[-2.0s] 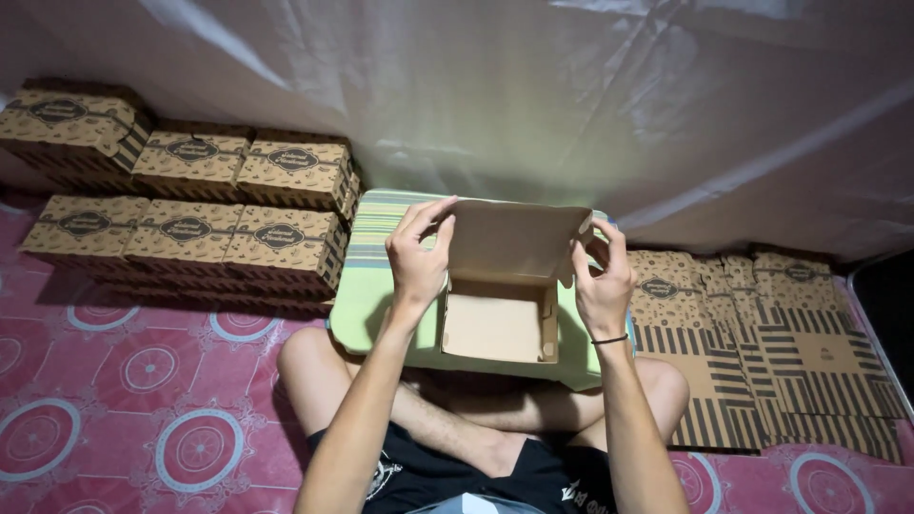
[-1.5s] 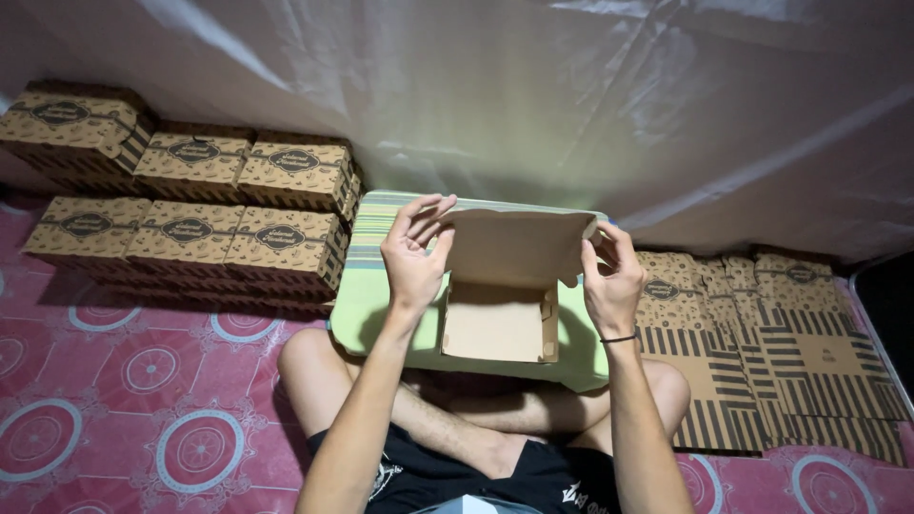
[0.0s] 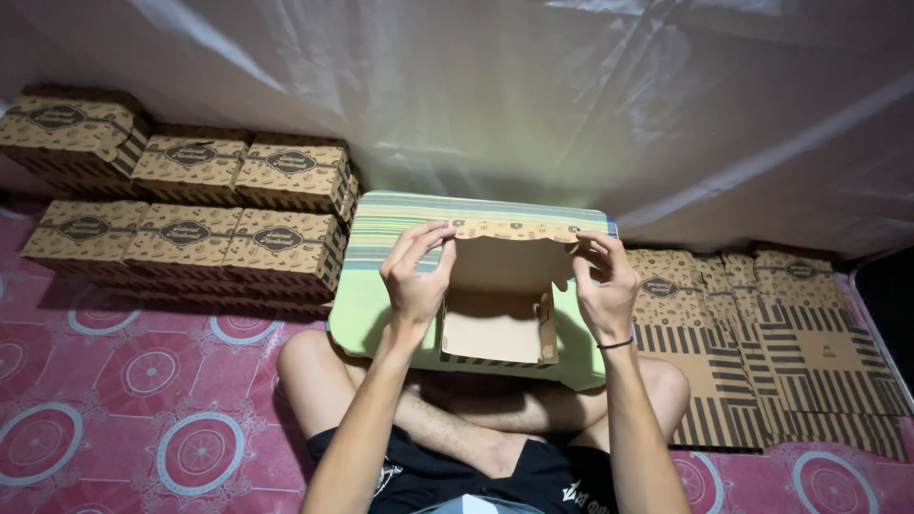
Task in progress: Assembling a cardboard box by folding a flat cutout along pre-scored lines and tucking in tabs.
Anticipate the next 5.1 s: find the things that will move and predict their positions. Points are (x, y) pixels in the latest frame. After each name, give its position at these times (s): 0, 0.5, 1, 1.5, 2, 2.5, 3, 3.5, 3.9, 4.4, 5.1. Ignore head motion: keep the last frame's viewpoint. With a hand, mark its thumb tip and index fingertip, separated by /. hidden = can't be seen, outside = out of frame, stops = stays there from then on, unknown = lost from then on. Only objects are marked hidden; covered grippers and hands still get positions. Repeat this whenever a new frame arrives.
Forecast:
brown printed cardboard box: (504, 291) (502, 294) (499, 297) (503, 297) (502, 296) (500, 296) (505, 295) (481, 297) stops
left hand: (451, 239)/(453, 230) (446, 246)/(455, 235) (442, 250)/(449, 230) (450, 247)/(461, 233) (445, 245)/(458, 231) (445, 245)/(457, 229) (496, 265)/(490, 274) (563, 257)/(548, 254) (542, 255)/(541, 257) (544, 259)/(545, 261) (549, 263)/(552, 260)
right hand: (578, 255)/(581, 233) (581, 251)/(588, 238) (578, 255)/(581, 243) (583, 253)/(583, 236) (578, 253)/(576, 239) (579, 253)/(579, 238) (575, 252)/(585, 229) (553, 257)/(561, 235) (560, 253)/(580, 227) (560, 257)/(579, 241) (557, 259)/(570, 252)

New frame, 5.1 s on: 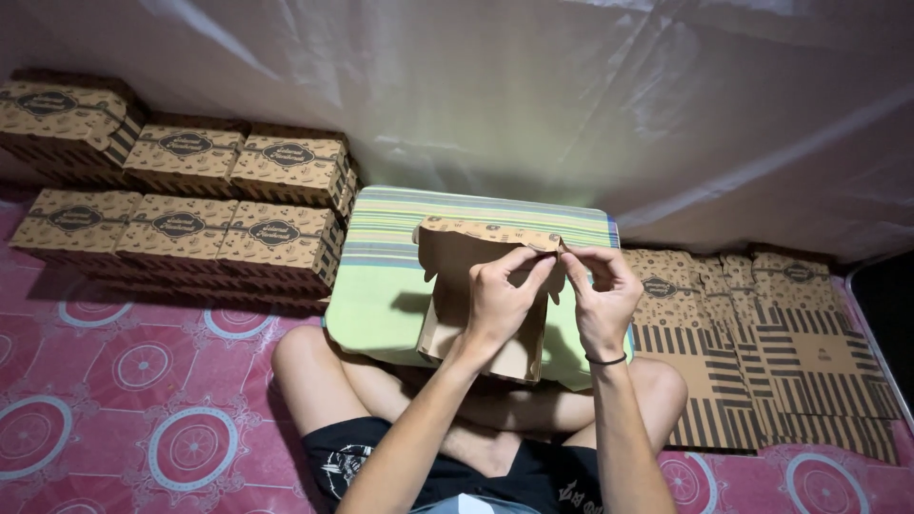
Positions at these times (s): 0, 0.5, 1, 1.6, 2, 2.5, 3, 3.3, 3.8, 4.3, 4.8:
brown printed cardboard box: (483, 296) (485, 294) (496, 295) (497, 293) (496, 294) (499, 293) (503, 285) (506, 294) stops
left hand: (553, 261)/(556, 258) (557, 263)/(553, 257) (527, 275)/(536, 269) (444, 246)/(449, 231) (441, 252)/(445, 233) (452, 255)/(450, 232) (449, 250)/(453, 235) (463, 260)/(464, 240) (460, 257)/(462, 235) (473, 255)/(466, 238) (468, 246)/(461, 237)
right hand: (560, 256)/(573, 250) (563, 260)/(567, 250) (571, 252)/(583, 240) (579, 255)/(583, 236) (579, 255)/(581, 236) (582, 250)/(584, 229) (488, 287)/(488, 272) (461, 265)/(466, 253) (476, 255)/(478, 252) (490, 255)/(480, 254) (480, 262)/(474, 257)

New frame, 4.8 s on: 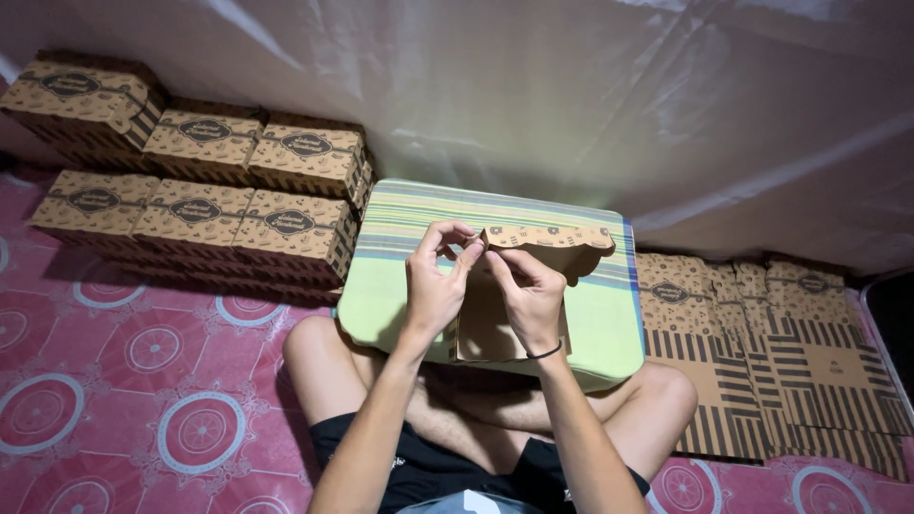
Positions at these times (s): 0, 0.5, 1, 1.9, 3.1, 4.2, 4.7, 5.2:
brown printed cardboard box: (521, 293) (522, 293) (520, 294) (508, 286) (510, 288) (501, 294) stops
left hand: (482, 242)/(475, 233) (486, 252)/(476, 243) (498, 261)/(487, 253) (458, 239)/(456, 216) (455, 234)/(462, 214) (445, 322)/(454, 290) (445, 335)/(448, 299) (451, 329)/(450, 305)
right hand: (494, 258)/(488, 253) (491, 259)/(490, 250) (501, 258)/(495, 252) (591, 251)/(593, 240) (594, 251)/(591, 236) (563, 331)/(565, 308) (558, 342)/(557, 316) (551, 343)/(552, 326)

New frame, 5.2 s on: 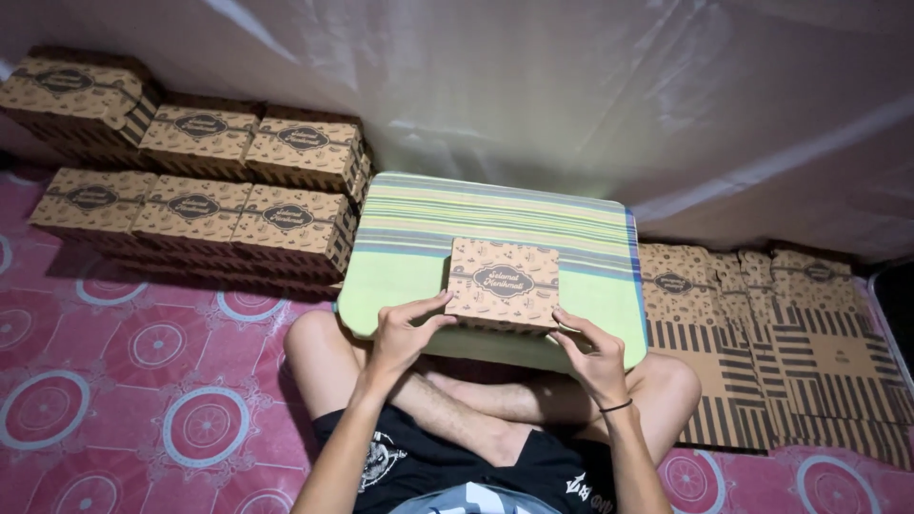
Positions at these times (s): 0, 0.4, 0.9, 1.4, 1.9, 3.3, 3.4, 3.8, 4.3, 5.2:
left hand: (453, 320)/(451, 297) (503, 328)/(505, 306) (501, 314)/(500, 311) (492, 314)/(487, 308) (447, 305)/(453, 303) (444, 264)/(445, 274) (451, 252)/(445, 258) (451, 254)/(453, 258) (465, 230)/(468, 236) (500, 238)/(502, 238)
right hand: (553, 333)/(554, 317) (512, 323)/(512, 306) (510, 318)/(510, 305) (522, 318)/(524, 306) (545, 312)/(545, 310) (547, 269)/(557, 270) (548, 259)/(553, 267) (548, 262)/(548, 272) (540, 242)/(534, 245) (513, 240)/(510, 241)

